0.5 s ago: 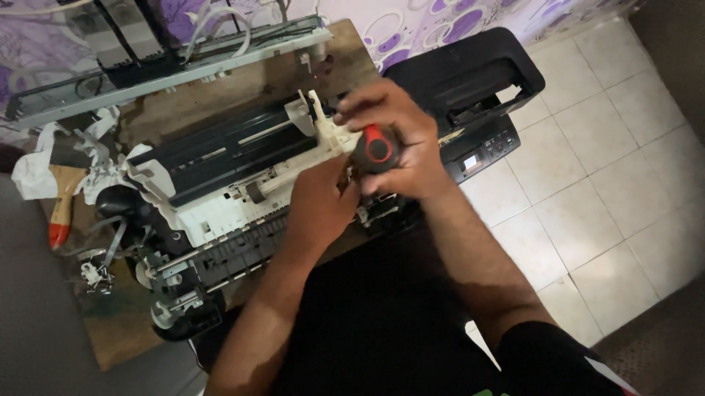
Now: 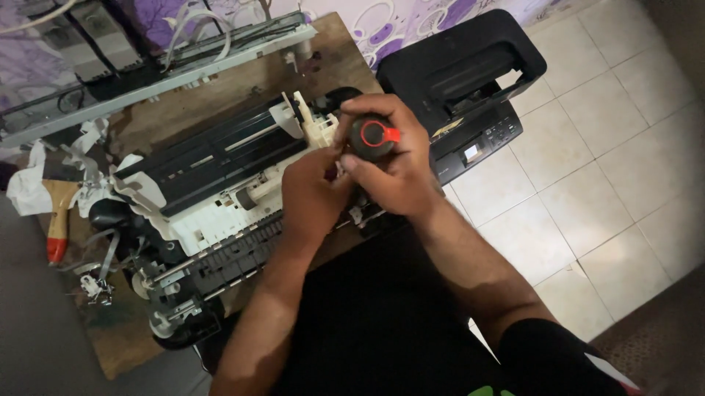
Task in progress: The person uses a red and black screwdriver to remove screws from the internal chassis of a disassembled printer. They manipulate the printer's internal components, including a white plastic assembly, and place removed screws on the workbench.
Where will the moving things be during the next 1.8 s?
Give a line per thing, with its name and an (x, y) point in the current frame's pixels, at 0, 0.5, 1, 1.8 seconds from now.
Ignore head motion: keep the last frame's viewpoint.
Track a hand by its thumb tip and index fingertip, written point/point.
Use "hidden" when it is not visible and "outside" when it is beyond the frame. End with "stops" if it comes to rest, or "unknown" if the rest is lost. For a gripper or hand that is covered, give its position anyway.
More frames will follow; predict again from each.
red and black screwdriver: (369, 139) (388, 158) (396, 144) (271, 233)
left hand: (349, 166)/(348, 168) (352, 176)/(353, 173) (367, 182)/(362, 177) (333, 241)/(319, 240)
right hand: (340, 163)/(345, 110) (374, 191)/(349, 142) (366, 177)/(362, 125) (371, 189)/(372, 181)

